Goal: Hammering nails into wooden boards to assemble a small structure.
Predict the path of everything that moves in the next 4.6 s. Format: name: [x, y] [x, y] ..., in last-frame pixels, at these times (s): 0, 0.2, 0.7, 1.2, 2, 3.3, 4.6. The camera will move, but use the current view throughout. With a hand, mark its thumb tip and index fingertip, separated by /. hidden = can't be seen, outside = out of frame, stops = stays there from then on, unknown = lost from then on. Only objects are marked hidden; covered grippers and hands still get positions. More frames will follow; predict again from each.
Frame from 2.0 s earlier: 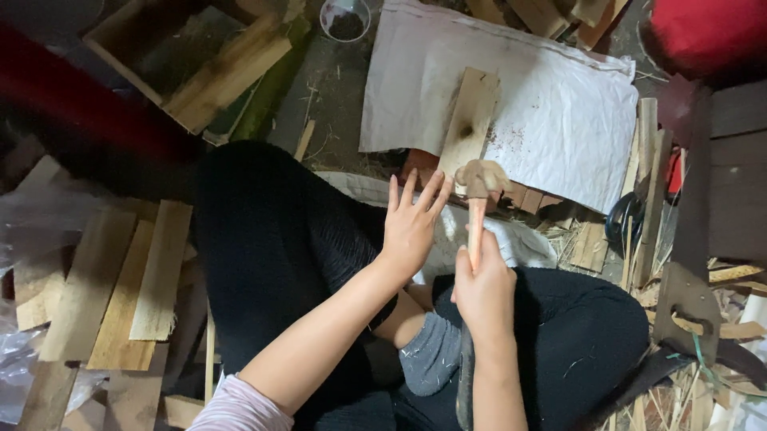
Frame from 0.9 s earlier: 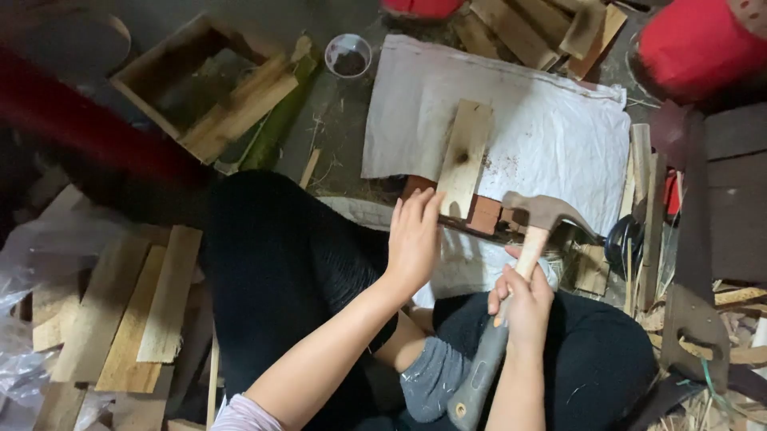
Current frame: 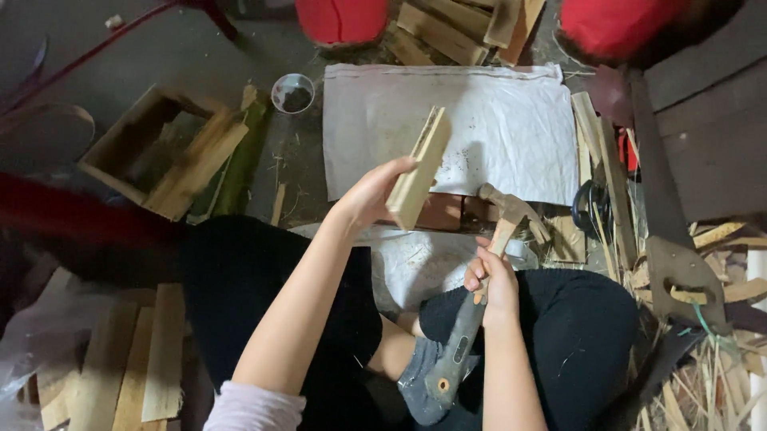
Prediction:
pale wooden board with dark knot: [419, 168] [425, 173] [416, 176] [419, 183] [427, 192] stops
small plastic cup of nails: [292, 93] [292, 93] [292, 93] [292, 93] [292, 93] [293, 95] [301, 144]
left hand: [416, 157]/[425, 162] [406, 162]/[435, 177] [432, 197]/[402, 168] [425, 187]/[391, 160] [418, 186]/[429, 169] [290, 112]/[287, 113] [381, 163]/[376, 160]
right hand: [483, 249]/[480, 245] [482, 250]/[482, 249] [479, 247]/[476, 239] [478, 249]/[476, 241] [502, 250]/[505, 266] [487, 252]/[485, 235] [489, 252]/[489, 252]

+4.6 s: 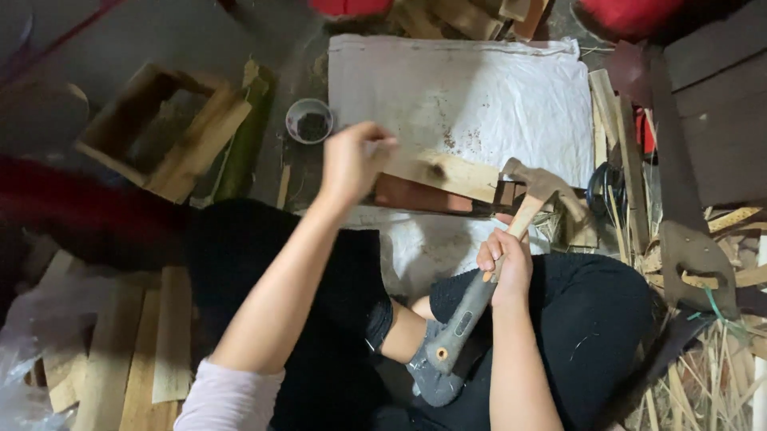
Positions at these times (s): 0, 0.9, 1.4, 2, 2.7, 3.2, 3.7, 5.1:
claw hammer with gray grip: [500, 255] [497, 258] [497, 259] [493, 260] [491, 263] [493, 262] [490, 261] [434, 236]
left hand: [389, 139]/[384, 136] [396, 161]/[395, 155] [394, 163]/[397, 150] [392, 162]/[400, 139] [393, 162]/[397, 154] [393, 157]/[399, 154] [397, 162]/[400, 151] [399, 167]/[397, 136]
right hand: [499, 230]/[498, 231] [494, 238]/[495, 221] [494, 239]/[498, 221] [489, 242]/[490, 224] [484, 243]/[485, 227] [485, 243]/[486, 227] [480, 242]/[480, 228] [416, 221]/[418, 210]

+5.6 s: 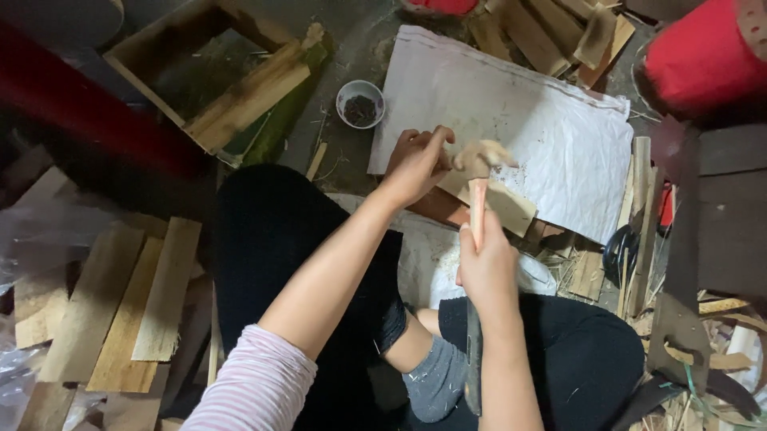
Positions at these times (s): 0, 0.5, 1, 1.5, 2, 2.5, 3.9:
claw hammer with gray grip: [476, 251] [474, 253] [477, 252] [478, 251] [474, 254] [482, 249] [479, 275]
left hand: [441, 175]/[452, 144] [441, 174]/[452, 143] [444, 172]/[452, 139] [444, 171]/[453, 139] [446, 171]/[452, 139] [443, 171]/[453, 140] [440, 217]/[432, 182]
right hand: [465, 228]/[462, 224] [462, 230]/[460, 232] [466, 229]/[464, 224] [466, 228]/[465, 220] [463, 231]/[461, 233] [468, 228]/[466, 222] [471, 258]/[466, 248]

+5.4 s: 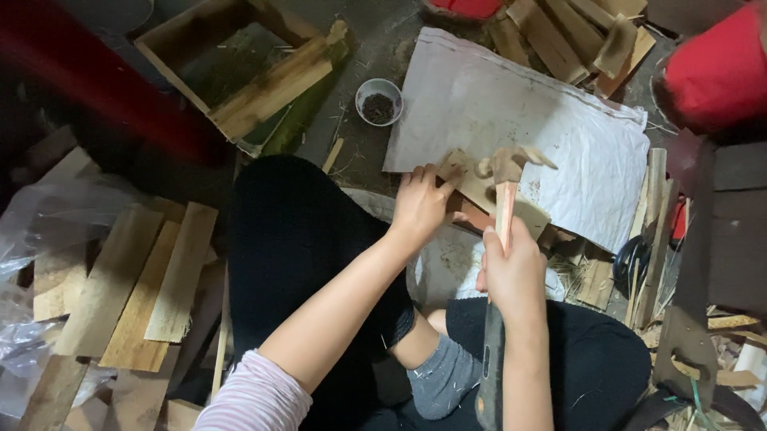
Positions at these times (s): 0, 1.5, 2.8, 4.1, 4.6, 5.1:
claw hammer with gray grip: [501, 257] [495, 249] [494, 251] [539, 315] [529, 301] [532, 301]
left hand: [461, 219]/[457, 174] [460, 218]/[457, 176] [462, 217]/[456, 173] [374, 99]/[370, 108] [361, 107]/[358, 114] [358, 103]/[357, 113]
right hand: [490, 235]/[488, 226] [484, 221]/[483, 221] [482, 223]/[479, 223] [539, 294]/[545, 269] [530, 279]/[543, 270] [530, 279]/[549, 267]

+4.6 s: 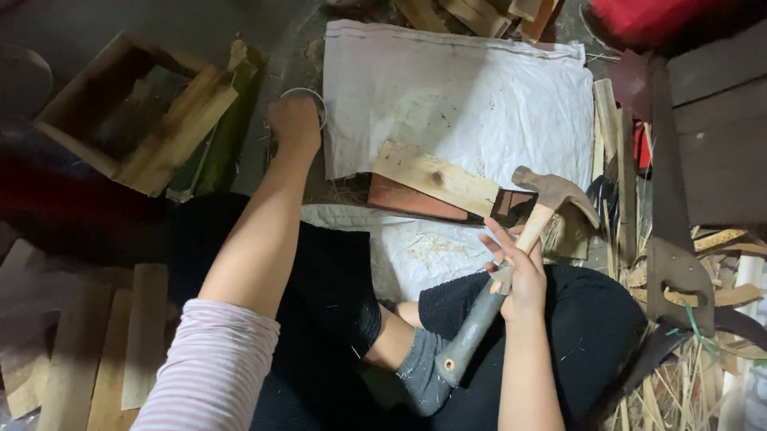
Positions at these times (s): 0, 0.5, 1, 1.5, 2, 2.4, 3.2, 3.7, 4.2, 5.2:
claw hammer with gray grip: [509, 266] [510, 266] [516, 262] [516, 258] [521, 271] [519, 270] [521, 275] [525, 279] stops
pale wooden board with dark knot: [436, 178] [436, 178] [436, 178] [447, 178] [445, 179] [450, 183] [456, 184] stops
left hand: [304, 115]/[303, 122] [301, 111]/[303, 121] [319, 94]/[319, 92] [379, 173]/[382, 168] [396, 158]/[395, 150] [418, 166]/[420, 160] [417, 165]/[419, 162] [412, 155]/[415, 152] [420, 167]/[422, 163] [424, 168]/[427, 161]
right hand: [505, 244]/[517, 231] [503, 244]/[519, 228] [511, 244]/[527, 230] [509, 241]/[527, 226] [513, 255]/[534, 238] [507, 258]/[524, 239] [510, 263]/[528, 242] stops

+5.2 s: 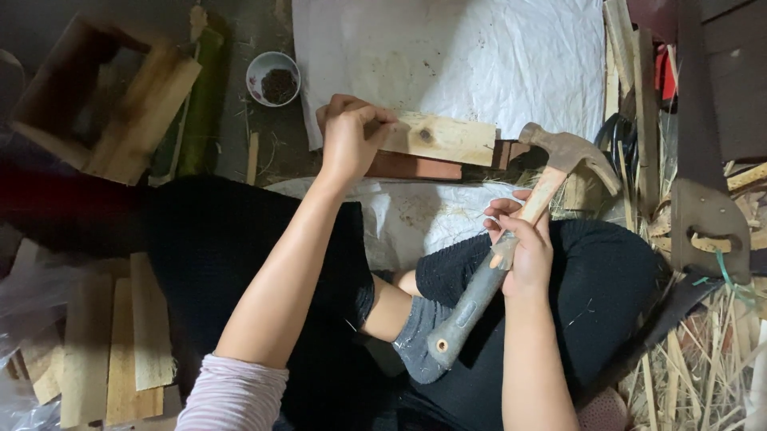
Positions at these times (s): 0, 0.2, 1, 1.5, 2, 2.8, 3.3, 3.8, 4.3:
claw hammer with gray grip: [513, 236] [512, 236] [512, 236] [502, 244] [444, 224] [437, 213] [434, 220] [441, 211] [436, 217]
left hand: [390, 125]/[394, 116] [398, 132]/[400, 125] [394, 135]/[390, 108] [394, 136]/[381, 110] [398, 137]/[384, 110] [391, 138]/[382, 117] [385, 136]/[382, 112] [388, 133]/[383, 104] [387, 129]/[384, 99]
right hand: [503, 218]/[520, 193] [502, 218]/[519, 194] [503, 218]/[519, 193] [488, 226]/[498, 199] [430, 203]/[430, 179] [423, 195]/[425, 176] [421, 197]/[424, 175] [427, 193]/[433, 166] [420, 201]/[426, 173]

